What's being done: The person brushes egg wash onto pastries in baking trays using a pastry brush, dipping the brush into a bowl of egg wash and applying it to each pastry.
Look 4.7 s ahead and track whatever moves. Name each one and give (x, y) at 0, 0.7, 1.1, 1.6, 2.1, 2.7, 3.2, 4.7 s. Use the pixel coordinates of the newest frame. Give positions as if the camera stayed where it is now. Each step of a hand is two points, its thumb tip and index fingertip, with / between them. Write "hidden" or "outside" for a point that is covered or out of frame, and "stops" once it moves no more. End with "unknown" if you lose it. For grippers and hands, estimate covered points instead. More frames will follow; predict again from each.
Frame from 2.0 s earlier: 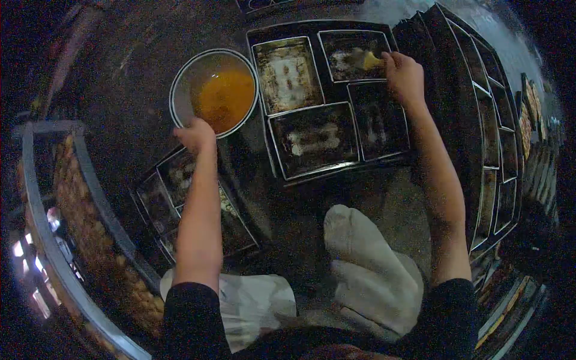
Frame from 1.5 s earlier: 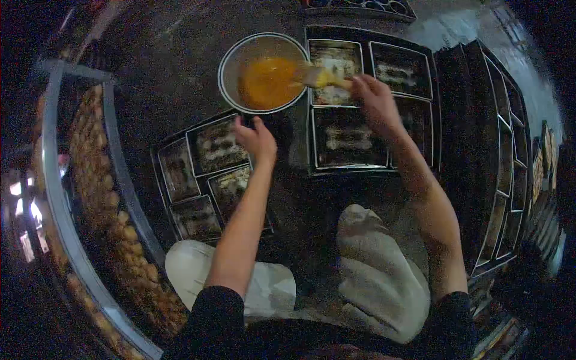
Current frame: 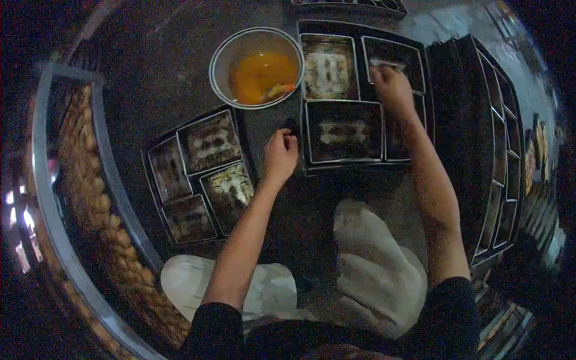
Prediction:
black tray holding four rectangular baking pans: (364, 97) (370, 100) (372, 103) (377, 116) (372, 137) (343, 190) (285, 203) (211, 194)
left hand: (293, 137)/(286, 131) (307, 114)/(301, 114) (305, 115)/(298, 114) (303, 129)/(297, 128) (291, 147)/(285, 145) (263, 213)/(260, 208) (220, 252)/(216, 249) (182, 229)/(177, 224)
right hand: (375, 72)/(380, 71) (430, 123)/(431, 124) (434, 127)/(434, 128) (439, 153)/(439, 155) (434, 185)/(435, 186) (398, 237)/(399, 224) (364, 227)/(364, 214) (276, 197)/(283, 186)

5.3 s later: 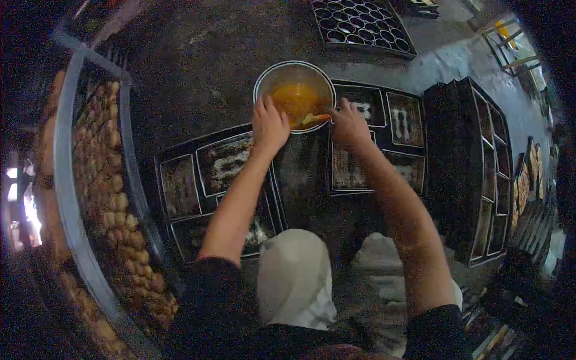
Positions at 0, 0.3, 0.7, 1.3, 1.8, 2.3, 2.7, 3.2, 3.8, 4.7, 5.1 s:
yellow pastry brush: (313, 119) (308, 118) (314, 110) (333, 106) (344, 108) (380, 152) (367, 137) (350, 142) (357, 159) (373, 154) (373, 140)
left hand: (280, 113)/(264, 98) (275, 102)/(254, 96) stops
right hand: (336, 127)/(331, 111) (320, 124)/(316, 120) (328, 113)/(331, 113) (349, 120)/(351, 118) (355, 115)/(354, 118) (391, 160)/(392, 161) (370, 144)/(374, 144) (357, 159)/(356, 148) (367, 157)/(368, 158) (377, 160)/(377, 160) (378, 147)/(382, 146)

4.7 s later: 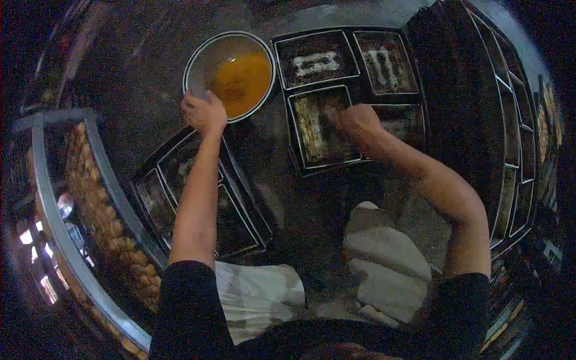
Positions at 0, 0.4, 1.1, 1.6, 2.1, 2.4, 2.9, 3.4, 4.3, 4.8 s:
yellow pastry brush: (335, 121) (334, 100) (309, 108) (324, 121) (321, 152) (309, 84) (313, 103) (331, 78) (339, 49) (328, 47)
right hand: (344, 126)/(346, 125) (345, 107)/(351, 104) (323, 116)/(329, 112) (337, 121)/(341, 117) (336, 153)/(337, 151) (341, 84)/(341, 83) (323, 97)/(336, 91) (345, 71)/(354, 70) (347, 45)/(351, 42) (333, 39)/(344, 38)

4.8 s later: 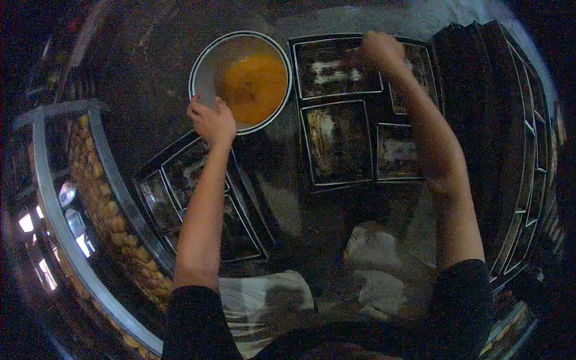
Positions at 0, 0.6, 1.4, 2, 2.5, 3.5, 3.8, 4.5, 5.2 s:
yellow pastry brush: (351, 58) (350, 52) (355, 64) (317, 72) (353, 79) (369, 70) (363, 68) (254, 89) (281, 81)
right hand: (358, 50)/(370, 49) (355, 44)/(364, 45) (364, 58)/(375, 58) (325, 68)/(336, 71) (360, 77)/(366, 73) (372, 68)/(377, 69) (371, 66)/(378, 65) (261, 83)/(269, 76) (309, 68)/(310, 74)

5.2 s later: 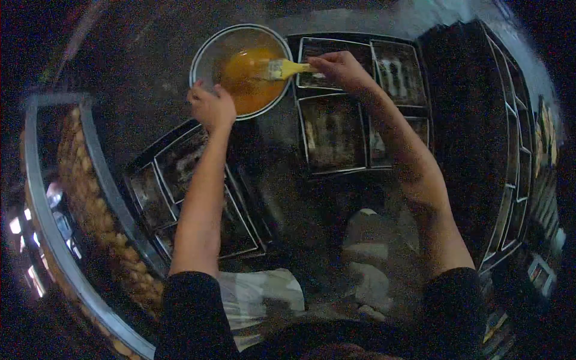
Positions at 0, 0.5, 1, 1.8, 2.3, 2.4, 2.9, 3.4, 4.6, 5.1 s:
yellow pastry brush: (284, 69) (423, 109) (391, 140) (421, 141) (392, 158) (408, 153) (389, 163) (416, 153) (398, 157) (405, 151)
left hand: (216, 88)/(197, 85) (256, 73)/(238, 57) (307, 78)/(284, 56) (308, 81)/(286, 58) (307, 80)/(282, 58) (307, 80)/(282, 58) (307, 80)/(282, 57) (307, 81)/(283, 58) (308, 82)/(287, 57) (309, 82)/(288, 58)
right hand: (311, 57)/(310, 65) (450, 139)/(438, 134) (401, 148)/(401, 148) (425, 150)/(425, 150) (399, 163)/(402, 165) (417, 159)/(419, 163) (400, 165)/(403, 167) (417, 153)/(418, 162) (408, 156)/(412, 159) (407, 151)/(411, 158)

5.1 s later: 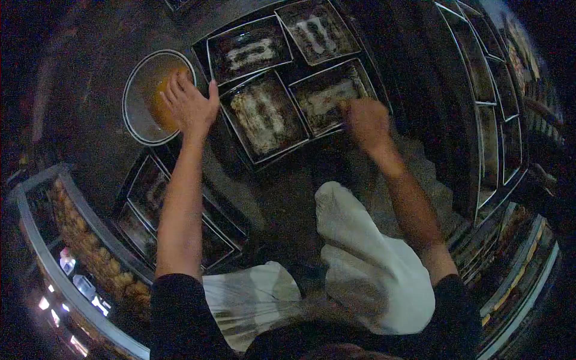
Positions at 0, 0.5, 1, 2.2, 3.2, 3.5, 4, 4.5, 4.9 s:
yellow pastry brush: (342, 106) (372, 96) (344, 95) (268, 77) (162, 86) (186, 81) (227, 42) (302, 14) (319, 6)
left hand: (212, 81)/(183, 71) (211, 81)/(182, 71) (211, 82)/(183, 71) (153, 108)/(131, 111) (141, 120)/(126, 129) (144, 121)/(128, 128) (148, 122)/(130, 126) (144, 117)/(130, 123) (145, 112)/(128, 115)
right hand: (344, 106)/(354, 111) (370, 93)/(378, 99) (347, 99)/(356, 104) (295, 65)/(299, 65) (169, 66)/(177, 63) (202, 62)/(209, 64) (271, 33)/(264, 40) (314, 6)/(321, 11) (317, 10)/(326, 16)

